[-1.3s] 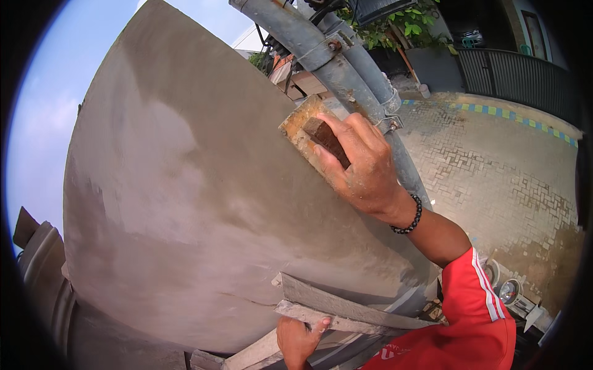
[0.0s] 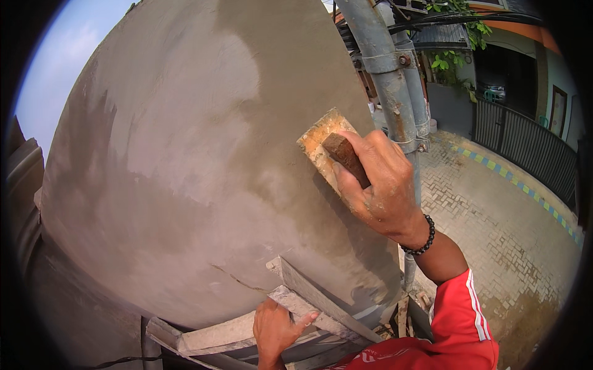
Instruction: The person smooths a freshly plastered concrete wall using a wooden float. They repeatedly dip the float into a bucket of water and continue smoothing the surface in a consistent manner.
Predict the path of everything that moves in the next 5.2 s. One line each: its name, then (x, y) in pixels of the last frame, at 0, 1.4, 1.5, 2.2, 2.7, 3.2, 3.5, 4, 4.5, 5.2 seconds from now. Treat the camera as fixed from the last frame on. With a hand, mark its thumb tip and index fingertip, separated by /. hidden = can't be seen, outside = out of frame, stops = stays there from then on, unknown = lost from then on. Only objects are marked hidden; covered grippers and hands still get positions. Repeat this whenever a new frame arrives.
wooden plastering float: (337, 154) (313, 163) (366, 91) (365, 175) (367, 172) (348, 40) (382, 207) (373, 132) (428, 158) (395, 184)
left hand: (317, 316)/(282, 315) (326, 317)/(291, 307) (326, 316)/(291, 306) (327, 314)/(294, 302) (329, 311)/(297, 299) (329, 312)/(296, 295) (328, 311)/(296, 295) (323, 310)/(292, 301) (312, 311)/(277, 315) (288, 321)/(271, 313)
right hand: (343, 171)/(343, 134) (335, 162)/(327, 133) (357, 114)/(357, 77) (371, 174)/(365, 141) (371, 173)/(366, 140) (346, 47)/(350, 24) (386, 205)/(388, 180) (370, 140)/(374, 108) (423, 163)/(413, 142) (394, 192)/(389, 174)

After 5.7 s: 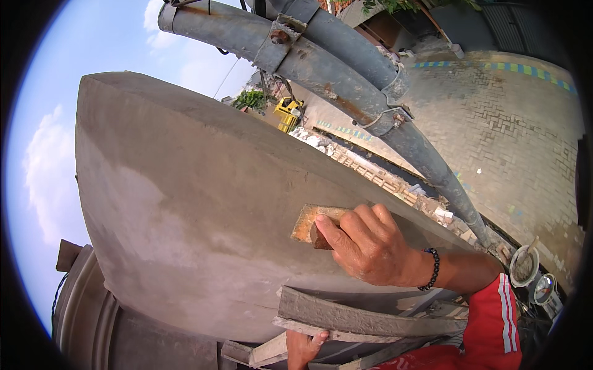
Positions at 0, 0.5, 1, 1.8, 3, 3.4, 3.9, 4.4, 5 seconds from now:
wooden plastering float: (319, 228) (307, 215) (300, 195) (302, 234) (309, 202) (310, 217) (236, 182) (262, 141) (307, 165)
left hand: (327, 333)/(316, 319) (327, 333)/(318, 320) (327, 334)/(316, 320) (328, 333)/(319, 319) (329, 336)/(318, 322) (324, 340)/(319, 337) (327, 335)/(319, 324) (327, 333)/(317, 318) (324, 336)/(315, 324)
right hand: (337, 233)/(320, 211) (327, 225)/(316, 199) (325, 216)/(306, 188) (318, 238)/(312, 216) (332, 220)/(323, 195) (331, 237)/(321, 212) (266, 194)/(258, 170) (270, 158)/(270, 132) (309, 167)/(300, 152)

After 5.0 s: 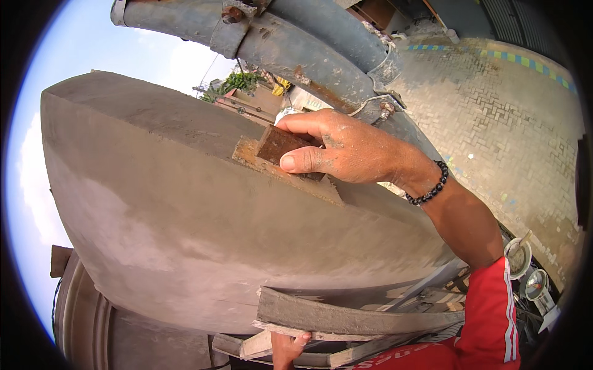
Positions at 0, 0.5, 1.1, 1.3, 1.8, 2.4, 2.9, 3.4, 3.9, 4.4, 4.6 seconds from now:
wooden plastering float: (280, 161) (416, 211) (433, 207) (422, 187) (246, 143) (236, 126) (169, 124) (186, 104) (180, 106) (281, 129) (145, 111)
left hand: (309, 333)/(301, 318) (303, 340)/(296, 330) (297, 345)/(295, 340) (298, 347)/(295, 342) (302, 340)/(295, 332) (304, 340)/(298, 331) (312, 336)/(305, 328) (319, 335)/(311, 328) (327, 331)/(317, 324) (332, 318)/(318, 310) (332, 320)/(316, 309)
right hand: (280, 165)/(273, 144) (424, 217)/(408, 199) (436, 214)/(427, 190) (425, 195)/(416, 164) (250, 135)/(246, 118) (231, 125)/(231, 114) (181, 116)/(187, 105) (183, 102)/(189, 95) (165, 100)/(171, 87) (268, 115)/(270, 95) (144, 106)/(126, 56)

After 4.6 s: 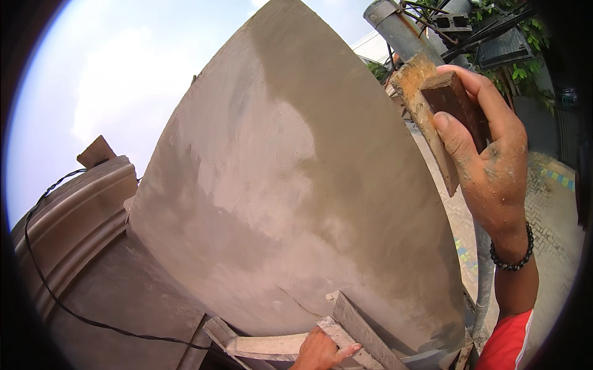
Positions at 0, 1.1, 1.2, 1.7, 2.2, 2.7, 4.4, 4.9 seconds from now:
wooden plastering float: (437, 113) (422, 212) (429, 274) (449, 297) (449, 292) (462, 276) hidden outside
left hand: (359, 346)/(344, 333) (373, 344)/(349, 333) (373, 345)/(349, 334) (362, 343)/(335, 337) (357, 342)/(340, 336) (352, 338)/(339, 332) (340, 339)/(322, 315) unknown
right hand: (446, 112)/(444, 72) (427, 226)/(426, 199) (431, 273)/(436, 256) (444, 298)/(456, 286) (444, 293)/(458, 279) (449, 287)/(464, 274) unknown

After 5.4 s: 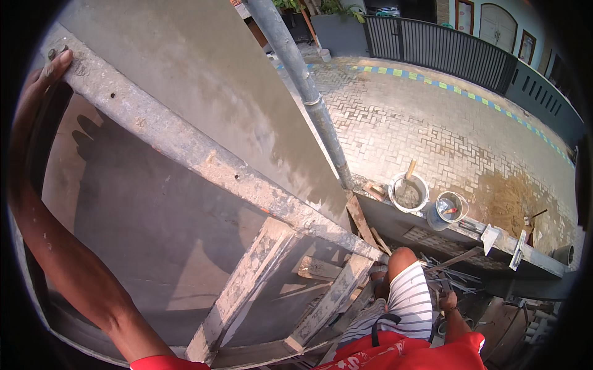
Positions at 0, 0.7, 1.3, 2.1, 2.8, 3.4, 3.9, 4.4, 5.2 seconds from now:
wooden plastering float: (444, 291) (421, 281) (420, 266) (412, 263) (441, 220) (440, 219) (417, 128) outside outside
right hand: (432, 296)/(434, 290) (420, 282)/(419, 278) (420, 266)/(419, 265) (417, 261)/(415, 261) (445, 221)/(446, 223) (443, 217)/(443, 216) (419, 128)/(416, 121) outside outside

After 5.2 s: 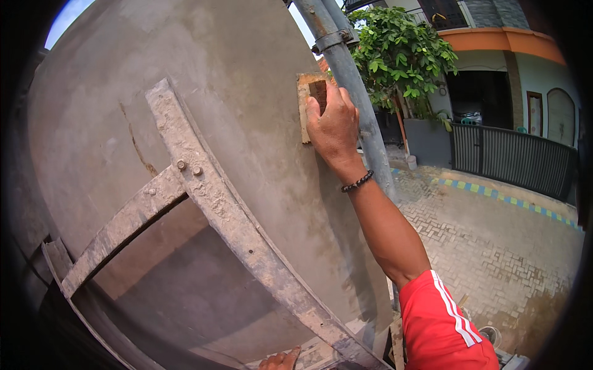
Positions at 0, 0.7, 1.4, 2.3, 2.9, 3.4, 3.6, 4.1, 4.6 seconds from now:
wooden plastering float: (314, 104) (291, 106) (283, 120) (295, 103) (285, 128) (357, 96) (339, 71) (359, 116) (346, 153)
right hand: (304, 107)/(316, 91) (293, 105)/(305, 91) (286, 116)/(298, 101) (289, 105)/(304, 94) (291, 121)/(303, 105) (351, 91)/(348, 78) (343, 69)/(333, 58) (355, 115)/(359, 95) (348, 155)/(346, 130)

